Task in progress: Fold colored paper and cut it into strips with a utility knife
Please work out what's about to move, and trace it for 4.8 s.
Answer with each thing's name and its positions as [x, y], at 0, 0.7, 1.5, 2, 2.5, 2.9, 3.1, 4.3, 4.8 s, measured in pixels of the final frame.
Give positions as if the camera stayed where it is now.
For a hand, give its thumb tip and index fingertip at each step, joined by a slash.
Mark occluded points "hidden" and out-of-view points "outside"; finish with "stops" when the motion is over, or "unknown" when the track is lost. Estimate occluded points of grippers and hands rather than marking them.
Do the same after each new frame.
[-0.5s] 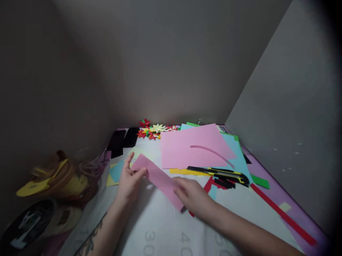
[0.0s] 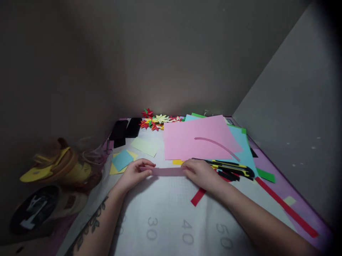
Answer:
small pink paper: [166, 171] [159, 167] [160, 177] [157, 170] [156, 166] stops
right hand: [186, 170]/[181, 171] [171, 177]/[175, 183] [177, 187]/[167, 193] [169, 174]/[164, 171] [169, 171]/[168, 168] [169, 172]/[167, 168] [169, 173]/[167, 168] [165, 178]/[161, 173] [168, 171]/[161, 171]

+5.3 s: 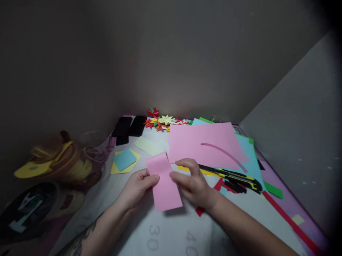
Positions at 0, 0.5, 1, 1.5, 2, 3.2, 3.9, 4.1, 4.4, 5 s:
small pink paper: [164, 182] [164, 183] [164, 193] [160, 180] [160, 180] [160, 183] stops
left hand: [161, 176]/[162, 178] [156, 177]/[148, 164] [157, 177]/[153, 165] [158, 179]/[153, 166] [158, 177]/[157, 169] [156, 177]/[158, 178] [153, 182]/[154, 176] stops
right hand: [180, 178]/[171, 176] [173, 182]/[166, 184] [172, 186]/[164, 188] [167, 182]/[174, 186] [170, 183]/[175, 185] [167, 181]/[168, 174] [166, 181]/[160, 174] [166, 180]/[160, 173] [166, 181]/[158, 173] [166, 181]/[158, 176]

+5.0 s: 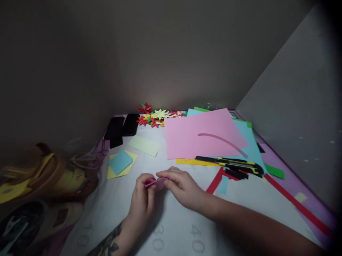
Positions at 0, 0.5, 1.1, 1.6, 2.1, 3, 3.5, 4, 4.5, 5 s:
small pink paper: [158, 183] [158, 184] [160, 182] [160, 183] [159, 182] [159, 182] [157, 174] [158, 175] [159, 176] [158, 180]
left hand: [151, 185]/[153, 179] [151, 182]/[153, 181] [151, 178]/[156, 176] [152, 179]/[158, 177] [152, 180]/[159, 176] [155, 184]/[152, 168] [155, 179]/[153, 174] [158, 185]/[145, 164] [156, 183]/[141, 162] [155, 187]/[147, 164]
right hand: [165, 181]/[156, 176] [166, 179]/[162, 182] [168, 176]/[167, 183] [168, 176]/[168, 182] [168, 177]/[162, 176] [165, 180]/[155, 178] [167, 174]/[168, 183] [164, 182]/[164, 185] [167, 181]/[165, 170] [168, 178]/[167, 183]

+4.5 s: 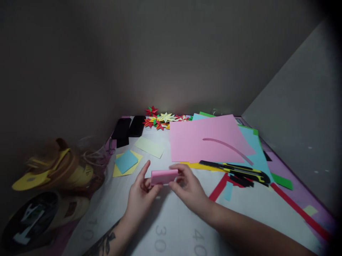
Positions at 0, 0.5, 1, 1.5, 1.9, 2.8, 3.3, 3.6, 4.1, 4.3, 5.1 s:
small pink paper: [164, 176] [163, 180] [164, 182] [166, 183] [163, 181] [163, 181] [164, 183] [165, 184] [165, 185] [168, 181] [171, 189]
left hand: [161, 184]/[147, 162] [159, 187]/[153, 164] [162, 188]/[155, 165] [165, 188]/[158, 167] [158, 183]/[151, 165] [158, 181]/[152, 165] [159, 182]/[162, 181] [160, 183]/[163, 182] [161, 181]/[163, 185] [162, 182]/[162, 189] [166, 187]/[164, 192]
right hand: [172, 182]/[171, 171] [173, 179]/[173, 184] [174, 179]/[173, 184] [174, 177]/[178, 182] [173, 178]/[171, 182] [172, 177]/[170, 180] [173, 178]/[172, 183] [171, 181]/[169, 186] [172, 180]/[172, 186] [175, 173]/[177, 178] [171, 178]/[171, 184]

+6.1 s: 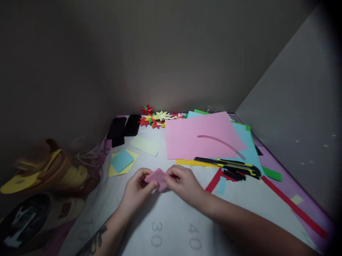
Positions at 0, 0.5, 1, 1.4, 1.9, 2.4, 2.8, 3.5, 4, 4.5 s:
small pink paper: [157, 179] [155, 175] [154, 173] [154, 174] [168, 186] [160, 183] [158, 176] stops
black and yellow utility knife: [229, 165] [229, 165] [229, 165] [229, 165] [229, 165] [229, 164] [222, 163] [188, 166] [188, 173] [183, 178]
left hand: [158, 182]/[154, 177] [156, 179]/[151, 177] [162, 185]/[157, 177] [159, 185]/[154, 180] [166, 192]/[165, 188] [151, 173]/[154, 175] [160, 186]/[153, 161] [156, 183]/[162, 172] [154, 179]/[162, 176] [160, 176]/[164, 174]
right hand: [166, 177]/[168, 183] [160, 181]/[160, 179] [164, 178]/[167, 184] [185, 153]/[186, 159] [178, 190]/[176, 186] [217, 167]/[212, 159] [213, 164]/[207, 160] [182, 172]/[175, 166] [196, 175]/[180, 169] [189, 181]/[174, 173]

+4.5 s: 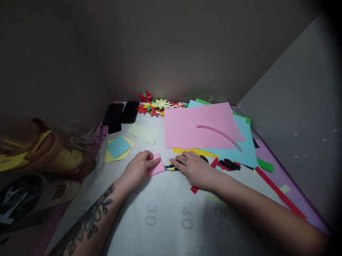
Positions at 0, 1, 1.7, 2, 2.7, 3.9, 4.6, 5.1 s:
black and yellow utility knife: [179, 166] [179, 175] [180, 189] [197, 172] [201, 167] [181, 167] [182, 174] [183, 182]
left hand: [157, 163]/[161, 161] [157, 164]/[159, 162] [155, 161]/[155, 165] [150, 160]/[153, 155] [152, 164]/[158, 166] [154, 163]/[162, 159] [153, 164]/[161, 159] [158, 162]/[159, 159]
right hand: [185, 169]/[170, 161] [187, 180]/[174, 168] [188, 194]/[173, 183] [203, 175]/[191, 163] [206, 170]/[194, 159] [184, 171]/[172, 162] [191, 178]/[178, 167] [188, 183]/[175, 170]

